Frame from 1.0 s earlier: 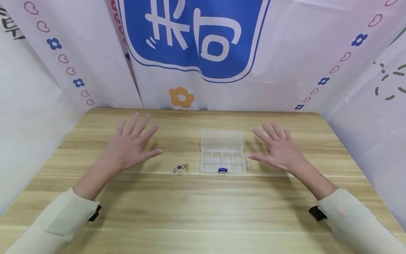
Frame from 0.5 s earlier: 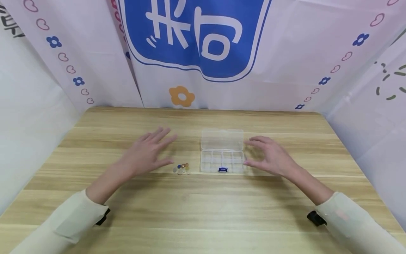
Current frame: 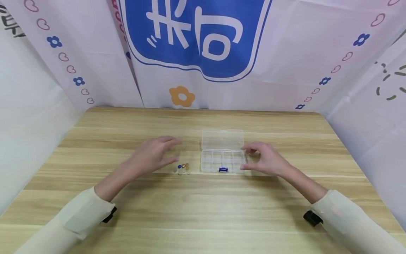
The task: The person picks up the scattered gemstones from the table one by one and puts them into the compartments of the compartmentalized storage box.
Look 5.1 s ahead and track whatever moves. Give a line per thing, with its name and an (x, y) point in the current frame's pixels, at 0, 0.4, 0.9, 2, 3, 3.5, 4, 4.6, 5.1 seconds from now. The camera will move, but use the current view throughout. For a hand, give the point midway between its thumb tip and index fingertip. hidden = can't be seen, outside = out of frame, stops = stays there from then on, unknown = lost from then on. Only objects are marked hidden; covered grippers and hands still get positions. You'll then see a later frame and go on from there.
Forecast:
orange gemstone: (183, 166) (183, 166) (183, 166) (184, 165) (184, 164) (188, 158) (196, 154) (205, 155) (210, 155)
left hand: (175, 151) (177, 153) (179, 154) (178, 166) (176, 163) (181, 159) (190, 154) (199, 155) (204, 155)

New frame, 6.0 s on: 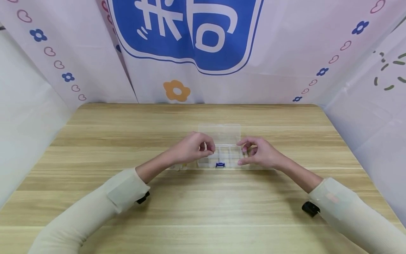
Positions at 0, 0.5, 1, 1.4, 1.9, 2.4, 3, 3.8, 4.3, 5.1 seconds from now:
orange gemstone: (213, 152) (217, 153) (218, 152) (222, 151) (224, 152) (227, 152) (231, 149) (232, 148) (235, 151) (235, 151)
left hand: (207, 153) (211, 154) (213, 152) (216, 151) (218, 153) (221, 152) (225, 150) (226, 148) (227, 147) (201, 143)

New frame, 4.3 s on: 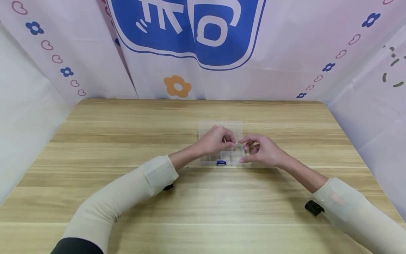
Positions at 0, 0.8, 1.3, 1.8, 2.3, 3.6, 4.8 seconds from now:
dark blue gemstone: hidden (176, 159) (176, 159) (176, 159) (176, 159) (178, 156) (205, 147)
left hand: (228, 145) (202, 141) (177, 148) (171, 159) (170, 161) (171, 159) (199, 148)

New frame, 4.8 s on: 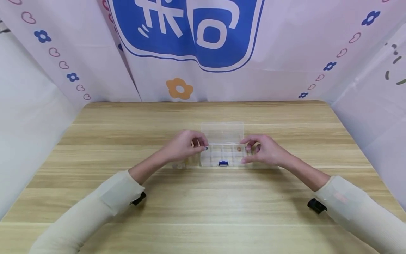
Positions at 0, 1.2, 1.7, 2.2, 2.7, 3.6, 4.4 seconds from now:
dark blue gemstone: (206, 148) (232, 153) (236, 155) (240, 160) stops
left hand: (201, 149) (226, 154) (231, 156) (232, 154) (219, 152) (183, 153) (166, 165)

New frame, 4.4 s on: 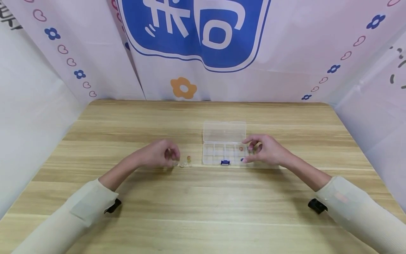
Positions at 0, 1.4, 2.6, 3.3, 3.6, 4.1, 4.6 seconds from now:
pale lavender gemstone: (176, 161) (181, 152) (207, 145) (220, 149) (222, 148) (225, 147) (227, 147)
left hand: (170, 163) (177, 153) (202, 145) (213, 149) (216, 149) (219, 148) (220, 146)

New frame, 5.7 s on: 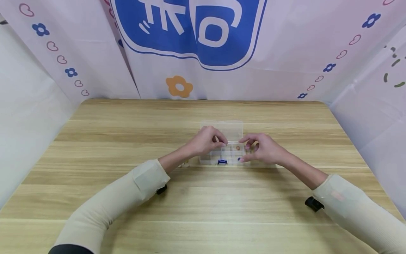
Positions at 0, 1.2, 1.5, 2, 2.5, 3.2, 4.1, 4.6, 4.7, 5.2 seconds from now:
amber yellow gemstone: (186, 158) (186, 158) (186, 158) (186, 158) (186, 158) (186, 158) (198, 150) (208, 149) (210, 148) (216, 148)
left hand: (221, 145) (201, 145) (195, 148) (186, 151) (180, 157) (179, 158) (193, 150) (202, 148) (204, 148) (210, 149)

